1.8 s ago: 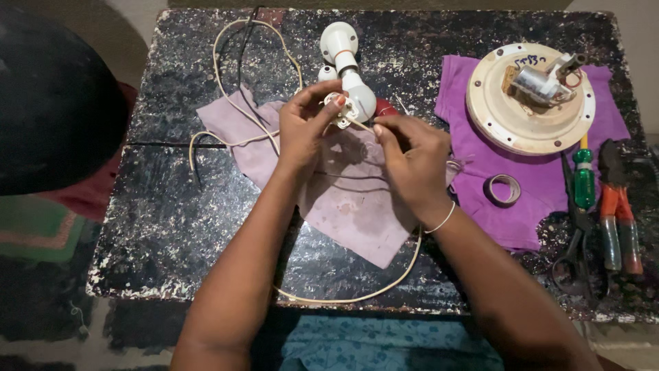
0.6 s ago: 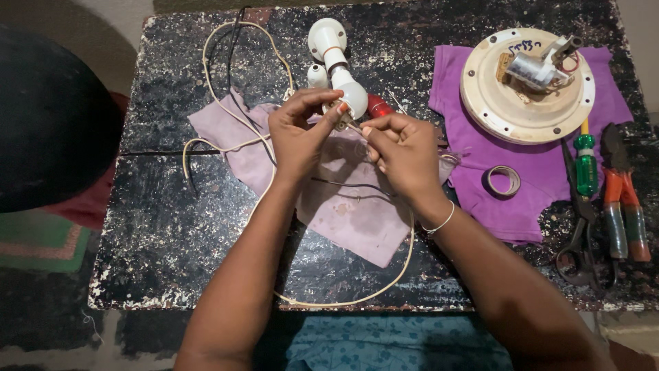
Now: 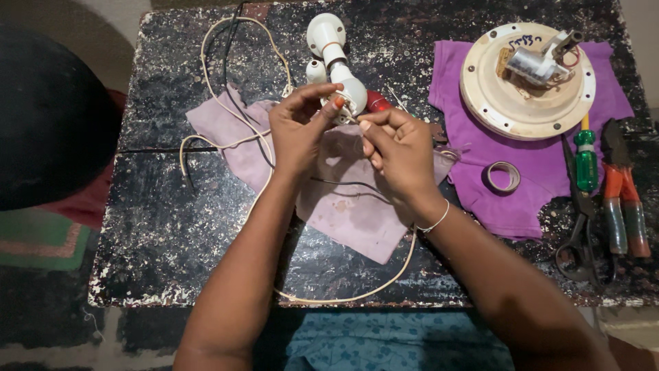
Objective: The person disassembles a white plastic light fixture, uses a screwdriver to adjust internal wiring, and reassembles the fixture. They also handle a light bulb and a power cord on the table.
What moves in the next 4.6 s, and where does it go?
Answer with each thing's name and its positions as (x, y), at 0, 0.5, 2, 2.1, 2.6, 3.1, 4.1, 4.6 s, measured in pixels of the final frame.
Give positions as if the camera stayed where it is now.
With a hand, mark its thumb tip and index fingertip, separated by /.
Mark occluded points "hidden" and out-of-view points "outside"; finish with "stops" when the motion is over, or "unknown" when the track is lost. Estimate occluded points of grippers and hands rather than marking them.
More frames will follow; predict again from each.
thin black wire: (350, 182) (350, 182) (347, 170) (347, 171) (345, 174) (345, 177) (337, 173) (335, 173)
left hand: (336, 103)/(334, 89) (343, 107)/(340, 90) (323, 93)/(330, 76) (324, 92)/(330, 78) (329, 96)/(334, 83) (330, 95)/(335, 82) (323, 91)/(327, 78) (347, 112)/(326, 69)

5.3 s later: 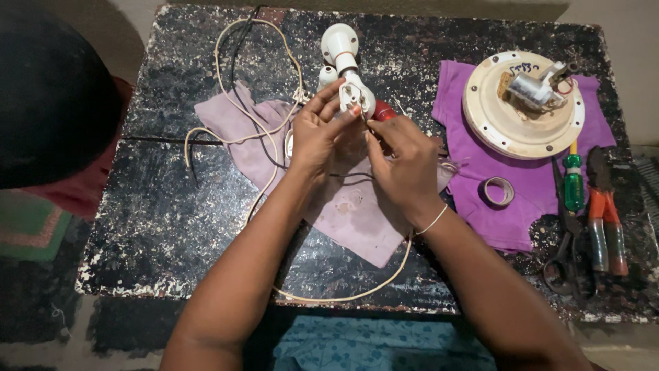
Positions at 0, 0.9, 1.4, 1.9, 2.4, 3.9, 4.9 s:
small white plug body: (351, 99) (351, 105) (348, 106) (357, 105) (347, 95) (317, 83) (325, 84)
orange-handled pliers: (603, 206) (603, 206) (603, 206) (603, 206) (626, 199) (426, 88) (403, 114)
long cream-white wire: (389, 280) (390, 284) (387, 288) (390, 288) (373, 285) (380, 266) (379, 263)
thin black wire: (348, 175) (350, 179) (346, 182) (352, 183) (350, 173) (329, 167) (329, 165)
left hand: (356, 110)/(345, 81) (357, 119)/(349, 84) (356, 118)/(348, 84) (365, 119)/(358, 82) (356, 109)/(352, 73) (328, 97)/(317, 60) (331, 99)/(323, 59)
right hand: (369, 138)/(371, 122) (386, 127)/(375, 102) (494, 216)/(497, 202) (468, 227)/(469, 209) (609, 225)/(637, 207) (422, 174)/(421, 106) (430, 158)/(427, 133)

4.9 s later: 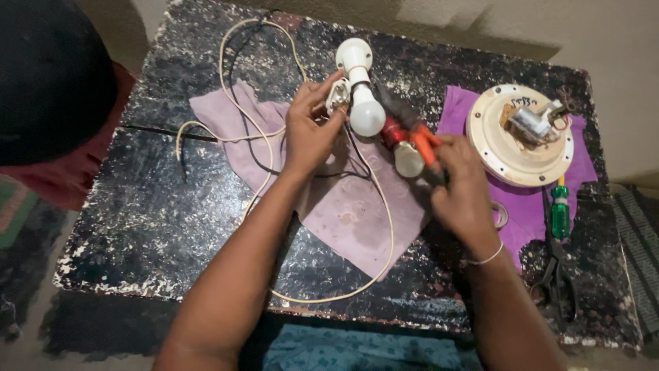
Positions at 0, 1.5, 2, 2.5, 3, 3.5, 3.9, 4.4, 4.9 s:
small white plug body: (339, 96) (339, 106) (342, 107) (344, 110) (353, 115) (364, 126) (373, 134) stops
orange-handled pliers: (418, 134) (424, 149) stops
green-handled screwdriver with bare shaft: (416, 153) (416, 153) (416, 153) (421, 146) (423, 181) (444, 153) (432, 157) stops
long cream-white wire: (378, 276) (378, 287) (378, 288) (379, 290) (382, 293) (387, 301) (390, 307) stops
thin black wire: (335, 175) (334, 183) (333, 186) (335, 187) (335, 191) (336, 200) stops
left hand: (342, 111)/(341, 71) (345, 117)/(342, 83) (349, 121)/(344, 86) (351, 123)/(346, 88) (358, 130)/(355, 94) (367, 142)/(368, 107) (376, 149)/(380, 117) stops
right hand: (434, 178)/(434, 154) (425, 174)/(430, 157) (416, 187)/(417, 171) (433, 157)/(443, 151) (429, 166)/(439, 157) (442, 156)/(481, 146) (433, 161)/(466, 154) (428, 160)/(459, 148) (422, 163)/(451, 152)

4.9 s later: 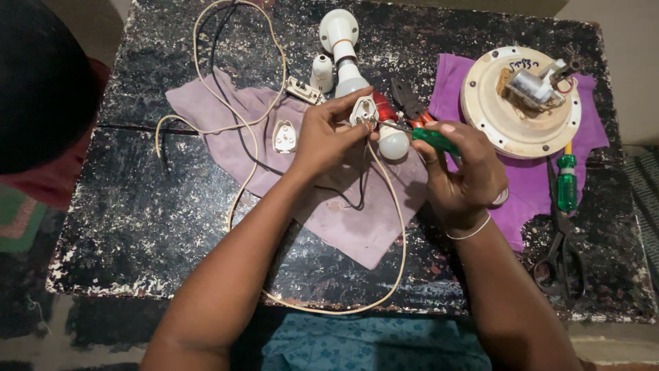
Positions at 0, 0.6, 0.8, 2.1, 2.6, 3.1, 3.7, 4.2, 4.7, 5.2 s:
small white plug body: (364, 111) (365, 112) (365, 111) (355, 104) (353, 103) (350, 101) (348, 100) (346, 98) stops
green-handled screwdriver with bare shaft: (422, 134) (419, 134) (415, 136) (417, 119) (423, 117) (407, 120) (408, 115) (407, 114) (410, 111) (406, 115)
long cream-white wire: (391, 292) (391, 292) (391, 291) (386, 285) stops
left hand: (368, 127)/(371, 90) (369, 128)/(372, 91) (369, 127)/(372, 91) (360, 119)/(357, 81) (361, 114)/(356, 75) (358, 115)/(352, 75) (355, 113)/(348, 74) (353, 112)/(345, 73) stops
right hand: (415, 140)/(445, 126) (411, 140)/(441, 127) (407, 143)/(435, 129) (431, 122)/(459, 101) (443, 117)/(462, 110) (421, 130)/(436, 110) (434, 119)/(441, 103) (432, 123)/(439, 109) (448, 126)/(434, 113) (442, 121)/(447, 111)

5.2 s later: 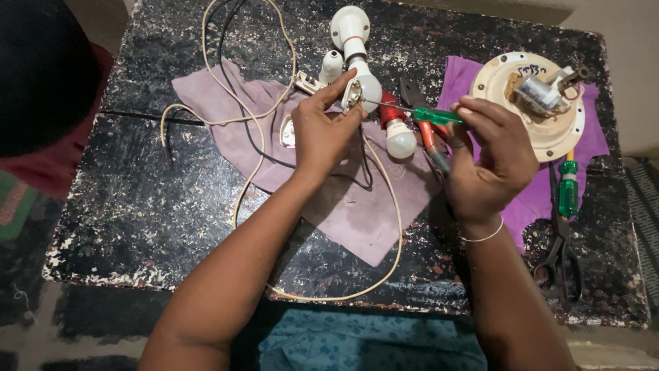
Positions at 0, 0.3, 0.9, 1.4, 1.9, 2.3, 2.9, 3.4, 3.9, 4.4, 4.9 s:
right hand: (454, 121)/(461, 112) (449, 129)/(451, 125) (439, 131)/(456, 115) (443, 126)/(459, 117) (446, 121)/(462, 107) (444, 119)/(461, 113) (436, 128)/(453, 110) (434, 128)/(448, 123) (441, 125)/(455, 116) (443, 123)/(452, 109) (449, 118)/(454, 110)

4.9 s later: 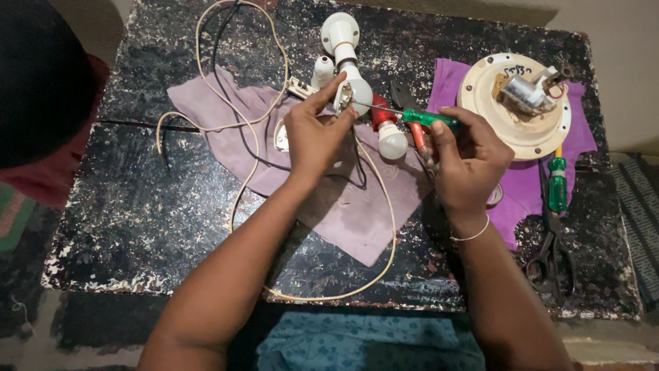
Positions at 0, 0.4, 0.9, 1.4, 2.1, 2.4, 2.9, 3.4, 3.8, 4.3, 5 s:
small white plug body: (344, 97) (344, 96) (348, 95) (350, 96) (349, 94) (349, 92) (355, 92) stops
green-handled screwdriver with bare shaft: (408, 115) (405, 117) (409, 118) (413, 119) (447, 93) (424, 109) (414, 121) stops
right hand: (437, 120)/(442, 111) (431, 119)/(440, 127) (436, 116)/(446, 142) (449, 109)/(443, 153) (484, 100)/(461, 126) (461, 111)/(457, 106) (441, 124)/(448, 120) stops

